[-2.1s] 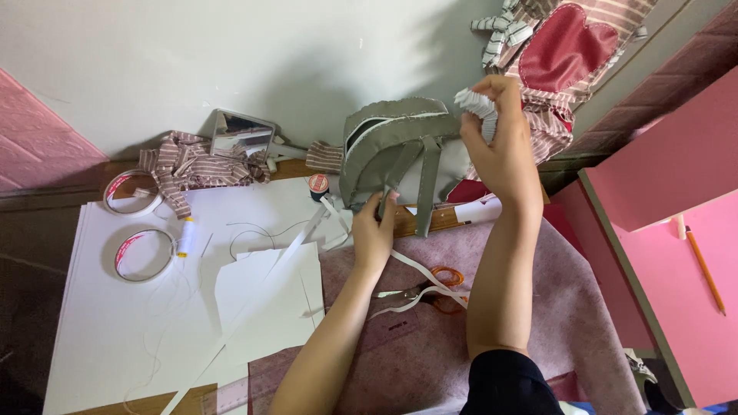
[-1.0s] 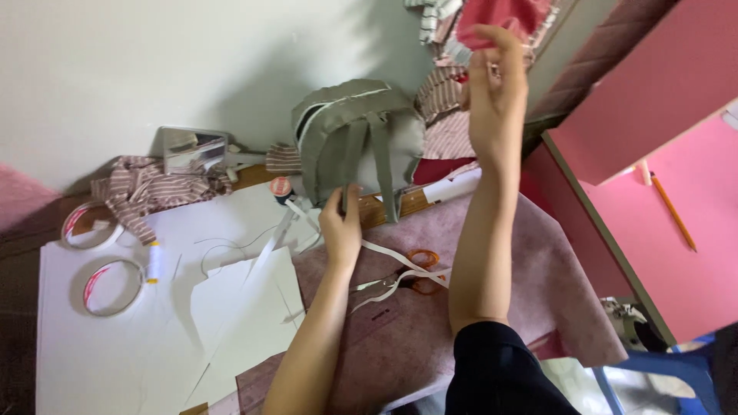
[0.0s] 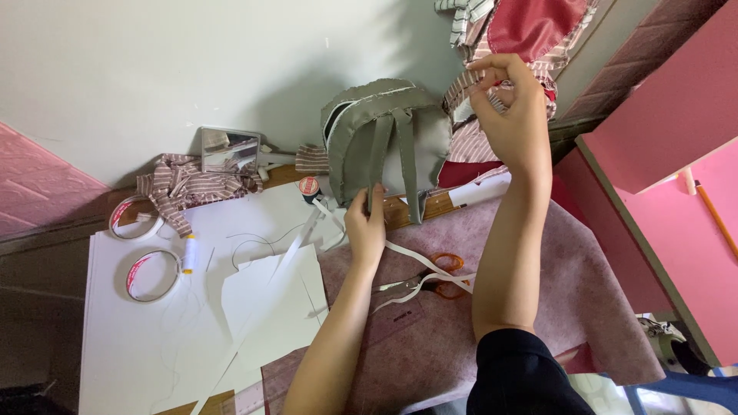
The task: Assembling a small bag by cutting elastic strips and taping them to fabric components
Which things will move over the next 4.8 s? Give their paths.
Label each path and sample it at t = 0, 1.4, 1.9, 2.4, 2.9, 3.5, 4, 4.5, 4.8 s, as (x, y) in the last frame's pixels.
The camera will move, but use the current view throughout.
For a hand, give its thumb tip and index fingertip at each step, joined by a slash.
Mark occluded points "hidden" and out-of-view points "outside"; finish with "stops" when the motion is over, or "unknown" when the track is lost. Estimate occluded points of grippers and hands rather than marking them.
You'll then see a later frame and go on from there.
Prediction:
white accordion-folded strip: (489, 83) (427, 207) (435, 209) (441, 214) (437, 223) (412, 231) (413, 231) (408, 231) (412, 241)
left hand: (377, 189)/(384, 197) (383, 205)/(383, 188) (381, 226)/(405, 199) (434, 243)/(438, 203) (431, 234)/(429, 199) (409, 235)/(410, 212) (405, 232)/(404, 207) (398, 233)/(400, 204) (406, 248)/(405, 211)
right hand: (477, 89)/(471, 67) (403, 239)/(422, 196) (397, 231)/(393, 190) (466, 221)/(388, 181) (503, 208)/(386, 190) (439, 295)/(412, 186) (406, 257)/(410, 199) (400, 257)/(406, 209) (404, 272)/(402, 217)

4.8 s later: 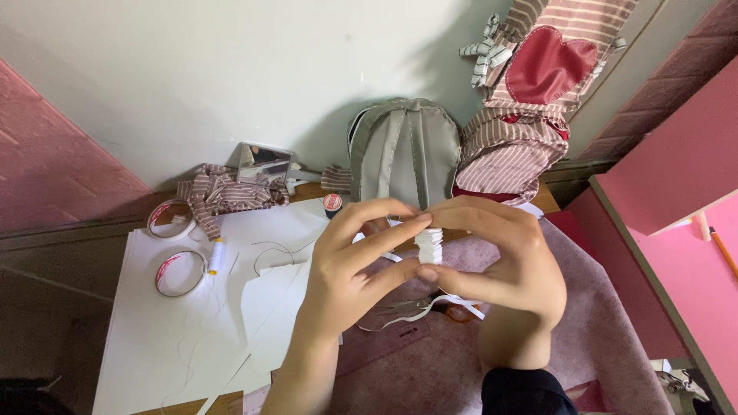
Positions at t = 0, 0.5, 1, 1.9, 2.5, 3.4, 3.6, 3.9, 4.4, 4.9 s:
white accordion-folded strip: (429, 246) (476, 171) (443, 220) (400, 247) (395, 254) (396, 254) (396, 256) (399, 256) stops
left hand: (423, 252)/(424, 218) (399, 234)/(386, 197) (366, 204)/(370, 191) (402, 255)/(398, 242) (401, 255)/(401, 248) (395, 255)/(400, 242) (403, 256)/(400, 246) stops
right hand: (420, 274)/(421, 224) (469, 172)/(476, 174) (435, 215)/(446, 231) (391, 248)/(409, 252) (392, 247)/(403, 256) (396, 248)/(399, 261) (397, 250)/(407, 264) (398, 248)/(410, 265) (405, 251)/(406, 265) (413, 246)/(411, 248)

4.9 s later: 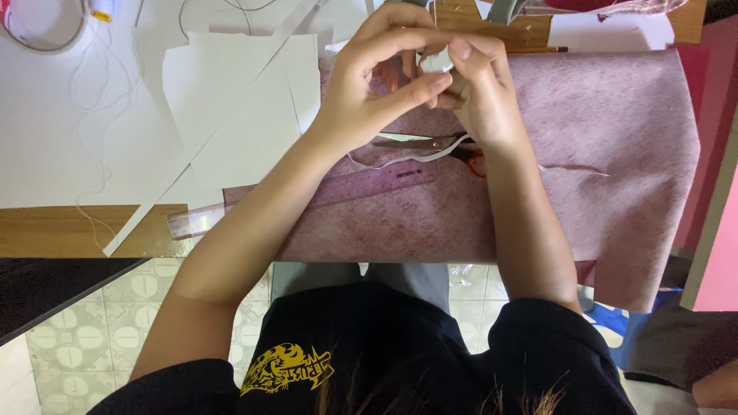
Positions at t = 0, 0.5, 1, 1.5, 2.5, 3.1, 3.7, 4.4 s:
white accordion-folded strip: (436, 62) (437, 71) (438, 67) (431, 71) (424, 36) (423, 27) (422, 18) (420, 16)
left hand: (446, 74)/(449, 46) (437, 67)/(455, 43) (448, 82)/(454, 48) (454, 92)/(447, 55) (421, 41)/(435, 26) (400, 25)/(392, 7) (406, 31)/(418, 0) (407, 27)/(403, 19)
right hand: (456, 45)/(448, 46) (441, 56)/(430, 92) (445, 50)/(442, 90) (433, 61)/(448, 90) (447, 29)/(421, 55) (444, 26)/(439, 55) (433, 26)/(430, 26) (440, 16)/(442, 21)

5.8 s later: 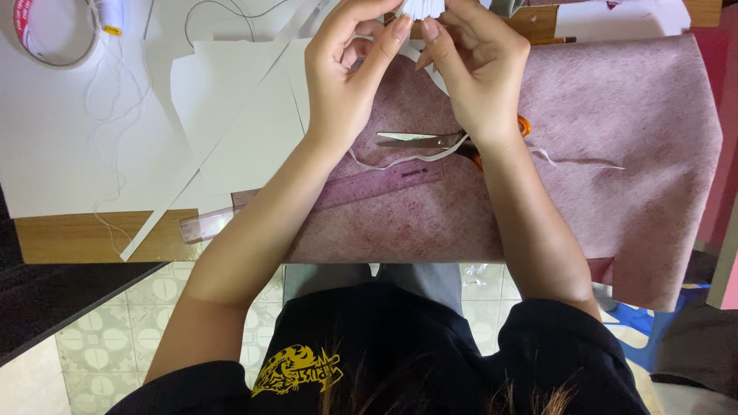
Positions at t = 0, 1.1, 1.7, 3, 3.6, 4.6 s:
white accordion-folded strip: (421, 8) (420, 8) (416, 22) (412, 15) (410, 20) (419, 30)
left hand: (403, 27)/(399, 7) (395, 17)/outside (397, 20)/outside (398, 18)/outside (402, 17)/(407, 4) (413, 35)/(423, 1)
right hand: (426, 24)/outside (430, 23)/outside (434, 20)/(450, 7) (419, 30)/(431, 4) (432, 25)/(425, 14) (431, 34)/(446, 18)

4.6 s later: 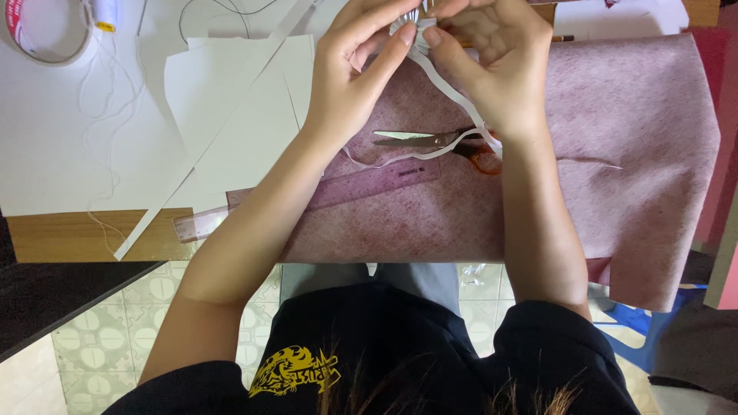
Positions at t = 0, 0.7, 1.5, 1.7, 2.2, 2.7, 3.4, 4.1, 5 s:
white accordion-folded strip: (416, 28) (426, 41) (429, 54) (431, 60) (421, 35) (421, 23) (422, 22) (411, 14) (421, 6)
left hand: (410, 32)/outside (421, 45)/(424, 7) (427, 54)/(424, 10) (426, 55)/(425, 10) (409, 35)/(395, 3) (412, 32)/outside (411, 38)/outside (391, 18)/(367, 1) (392, 14)/(358, 23)
right hand: (429, 32)/(443, 15) (438, 22)/(437, 14) (427, 36)/(445, 13) (423, 37)/(443, 16) outside/(468, 14) (425, 27)/(428, 8) (423, 30)/(431, 2) (428, 23)/outside (435, 14)/(439, 1)

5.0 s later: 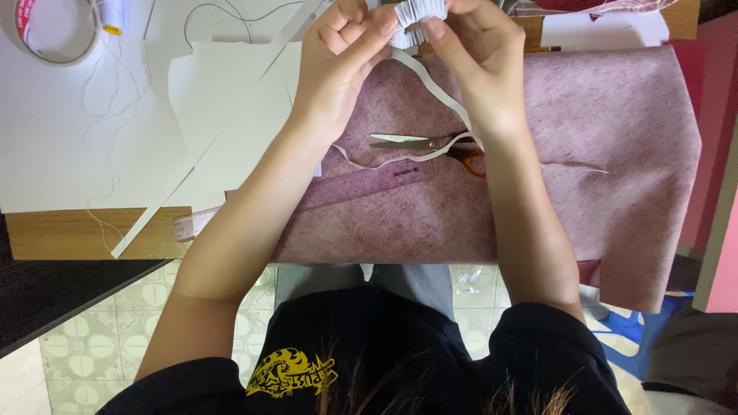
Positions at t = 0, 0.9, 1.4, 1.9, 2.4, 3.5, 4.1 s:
white accordion-folded strip: (417, 17) (407, 22) (420, 26) (416, 17) (418, 11) (412, 20) outside
left hand: (389, 24)/(358, 32) (373, 15)/(365, 22) (396, 31)/(373, 25) (358, 7)/outside (369, 17)/outside (405, 42)/(399, 9) (362, 5)/outside
right hand: (430, 25)/(434, 13) (459, 17)/(441, 24) (422, 37)/(429, 10) (452, 18)/outside (443, 23)/(466, 3) (428, 29)/(423, 19) (463, 4)/(459, 6)

